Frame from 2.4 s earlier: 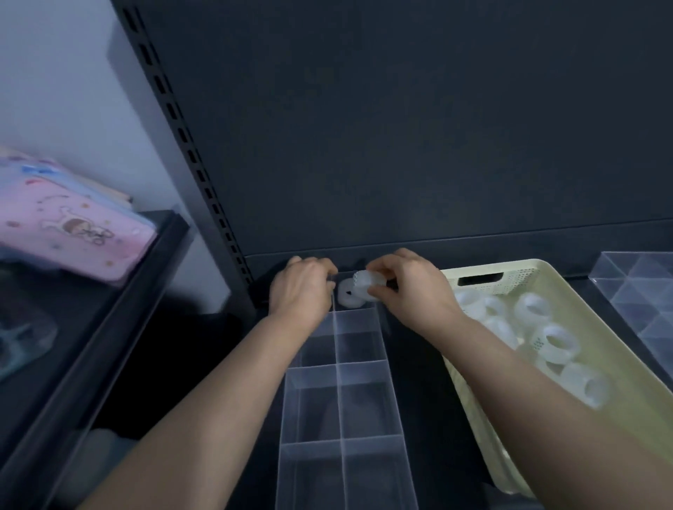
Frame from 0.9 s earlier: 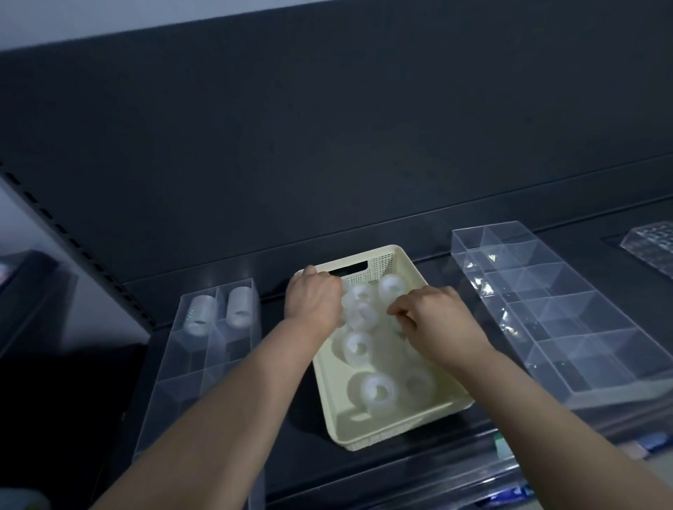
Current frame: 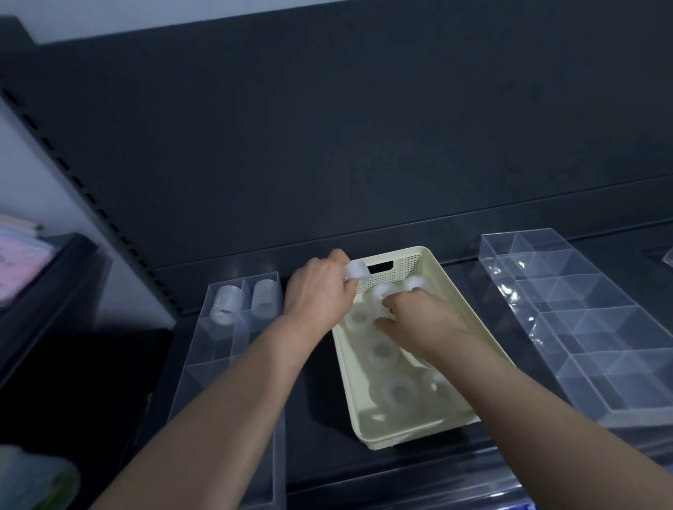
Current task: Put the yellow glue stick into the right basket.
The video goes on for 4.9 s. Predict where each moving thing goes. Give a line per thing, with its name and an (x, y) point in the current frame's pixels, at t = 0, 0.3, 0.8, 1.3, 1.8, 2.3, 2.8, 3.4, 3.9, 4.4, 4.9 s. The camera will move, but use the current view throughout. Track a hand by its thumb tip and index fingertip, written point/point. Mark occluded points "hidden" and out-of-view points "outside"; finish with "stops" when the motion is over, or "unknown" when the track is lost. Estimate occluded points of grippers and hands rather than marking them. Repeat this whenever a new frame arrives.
white tape roll: (356, 270) (332, 270) (220, 331) stops
white tape roll: hidden (381, 304) (271, 313) (220, 325) (217, 343) stops
white tape roll: hidden hidden hidden hidden hidden hidden hidden (359, 304) (257, 325) (263, 320) (263, 320)
white tape roll: hidden hidden hidden hidden hidden hidden hidden (406, 305) (306, 323) (262, 318) (262, 337)
left hand: (352, 270)/(345, 259) (326, 269)/(320, 258) (192, 328)/(199, 316) (173, 320)/(189, 302) (162, 318)/(185, 302) (329, 304)/(339, 290) (370, 331)/(373, 330) (352, 292)/(343, 283) (235, 323)/(245, 320) (219, 310)/(232, 297) (209, 316)/(229, 302)
right hand: (377, 315)/(385, 314) (382, 304)/(383, 305) (269, 311)/(262, 291) (209, 318)/(205, 296) (214, 338)/(209, 317) (414, 315)/(405, 301) (450, 314)/(435, 303) (411, 291)/(411, 282) (293, 311)/(295, 295) (256, 315)/(256, 300) (263, 332)/(257, 312)

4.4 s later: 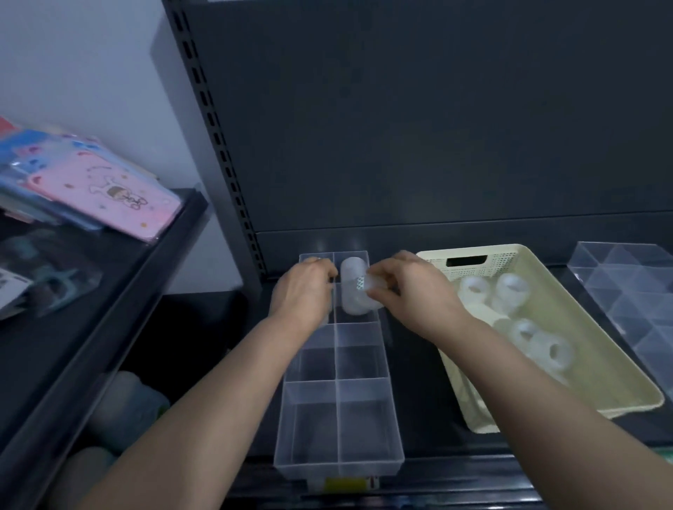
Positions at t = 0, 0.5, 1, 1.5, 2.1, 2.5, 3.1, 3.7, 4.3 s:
white tape roll: (367, 291) (360, 310) stops
white tape roll: hidden hidden hidden (547, 350) (465, 299) (429, 290) (321, 345) (314, 341) (314, 341)
white tape roll: hidden hidden hidden hidden (525, 327) (469, 307) (355, 327) (314, 361) hidden
left hand: (325, 278)/(335, 268) (321, 282)/(337, 272) (470, 295)/(476, 284) (563, 345)/(536, 339) (477, 292)/(459, 284) (439, 284)/(422, 275) (322, 347)/(319, 328) (270, 327)/(267, 309) (403, 303)/(407, 291)
right hand: (371, 287)/(369, 273) (369, 305)/(360, 286) (561, 314)/(543, 305) (594, 309)/(569, 299) (544, 319)/(540, 324) (484, 291)/(486, 288) (348, 322)/(341, 297) (305, 364)/(297, 340) (480, 318)/(462, 307)

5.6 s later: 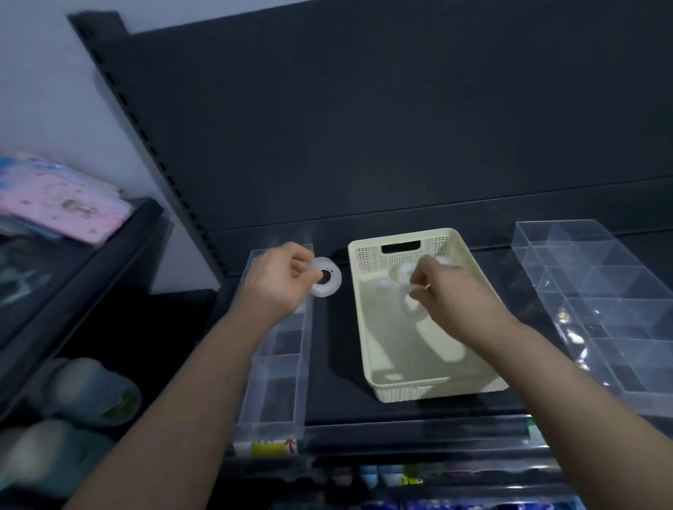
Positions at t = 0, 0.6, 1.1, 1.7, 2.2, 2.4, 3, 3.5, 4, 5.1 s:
white tape roll: (323, 277) (290, 326) stops
white tape roll: (415, 299) (314, 312) (279, 345) (282, 343) stops
white tape roll: (386, 287) (386, 287) (386, 287) (386, 287) (386, 287) (385, 291) (371, 281) (357, 272) (222, 377) (232, 377)
white tape roll: (433, 275) (433, 275) (433, 275) hidden hidden hidden (446, 278) (407, 280) (261, 355) (222, 405)
left hand: (319, 268)/(312, 257) (282, 322)/(289, 302) (224, 307)/(226, 296) (330, 285)/(335, 276) (383, 268)/(385, 257) (384, 268)/(385, 258) (385, 286)/(387, 275) (356, 273)/(353, 258) (208, 384)/(215, 364) (187, 358)/(198, 335)
right hand: (415, 288)/(416, 283) (314, 316)/(314, 295) (272, 343)/(270, 322) (389, 294)/(380, 285) (444, 273)/(432, 254) (443, 279)/(434, 261) (447, 278)/(435, 267) (407, 285)/(402, 272) (262, 348)/(262, 315) (224, 394)/(220, 363)

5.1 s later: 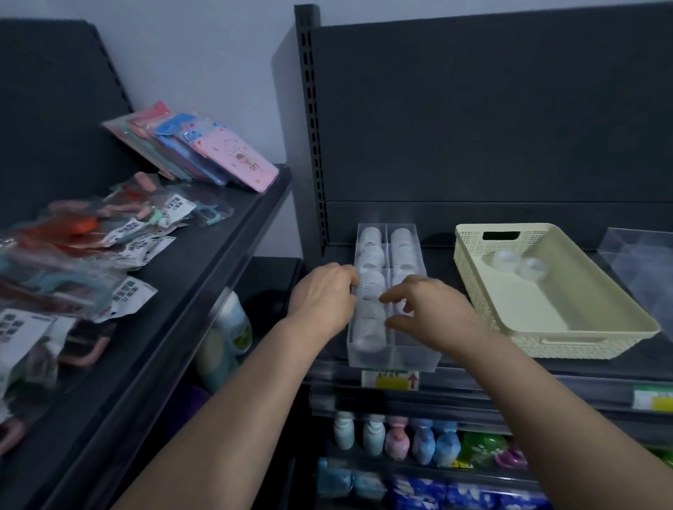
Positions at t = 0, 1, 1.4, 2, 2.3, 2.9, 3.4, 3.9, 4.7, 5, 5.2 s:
white tape roll: (506, 260) hidden hidden (528, 234) (498, 233) (475, 248) (412, 321) (410, 313) stops
white tape roll: (532, 269) hidden hidden hidden hidden hidden (467, 287) (422, 321) (416, 338) stops
left hand: (352, 288)/(357, 273) (518, 259)/(522, 257) (512, 275)/(510, 259) (517, 236)/(511, 229) (490, 233)/(485, 228) (465, 252)/(467, 244) (415, 315)/(420, 307) (378, 293)/(389, 288) (456, 276)/(459, 272) (505, 286)/(493, 268) (516, 292)/(493, 269)
right hand: (384, 319)/(376, 296) (575, 265)/(557, 260) (567, 263)/(555, 261) (562, 252)/(545, 251) (563, 262)/(543, 260) (536, 279)/(532, 280) (470, 282)/(466, 267) (428, 318)/(423, 292) (504, 306)/(492, 300) (583, 303)/(574, 289) (590, 297)/(602, 270)

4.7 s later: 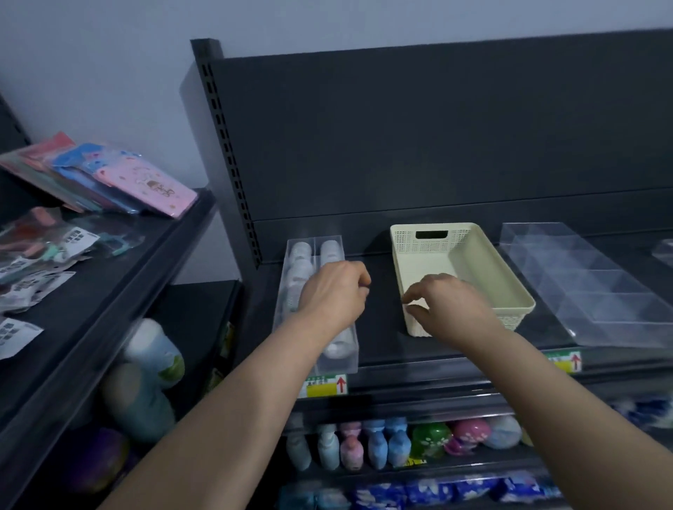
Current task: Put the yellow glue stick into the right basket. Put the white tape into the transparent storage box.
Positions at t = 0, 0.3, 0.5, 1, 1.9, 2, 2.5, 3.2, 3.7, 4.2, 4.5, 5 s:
cream plastic basket: (457, 277) (457, 277) (457, 277) (449, 275) outside outside outside outside outside outside stops
left hand: (363, 279)/(367, 275) (410, 283)/(401, 268) (424, 287)/(405, 269) (429, 289)/(401, 261) outside outside outside outside outside outside outside outside
right hand: (407, 300)/(400, 296) (474, 289)/(468, 278) (482, 284)/(491, 259) (486, 289)/(507, 255) outside outside outside outside outside outside outside outside

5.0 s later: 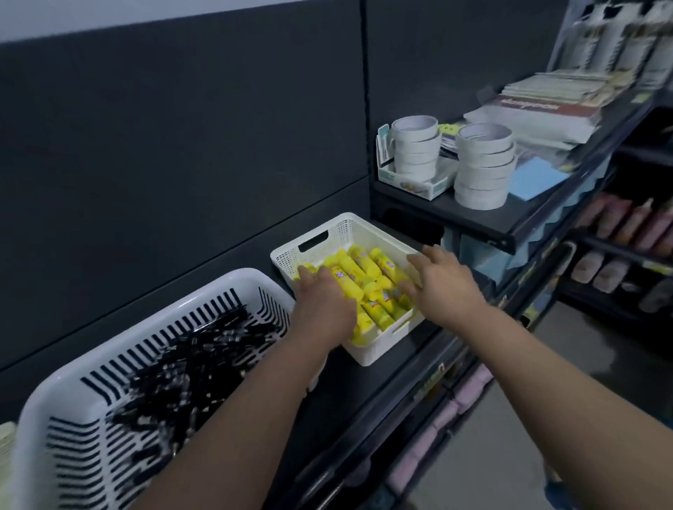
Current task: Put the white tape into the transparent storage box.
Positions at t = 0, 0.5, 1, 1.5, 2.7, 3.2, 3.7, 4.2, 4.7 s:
white basket of yellow glue sticks: (355, 287) (370, 282) (380, 273) (311, 259) hidden hidden hidden hidden hidden
left hand: (348, 298)/(323, 275) (330, 287)/(316, 274) (353, 278)/(337, 254) (275, 280)/(248, 257) unknown
right hand: (400, 280)/(409, 255) (407, 254)/(406, 248) (409, 249)/(400, 234) (347, 219)/(336, 206) unknown

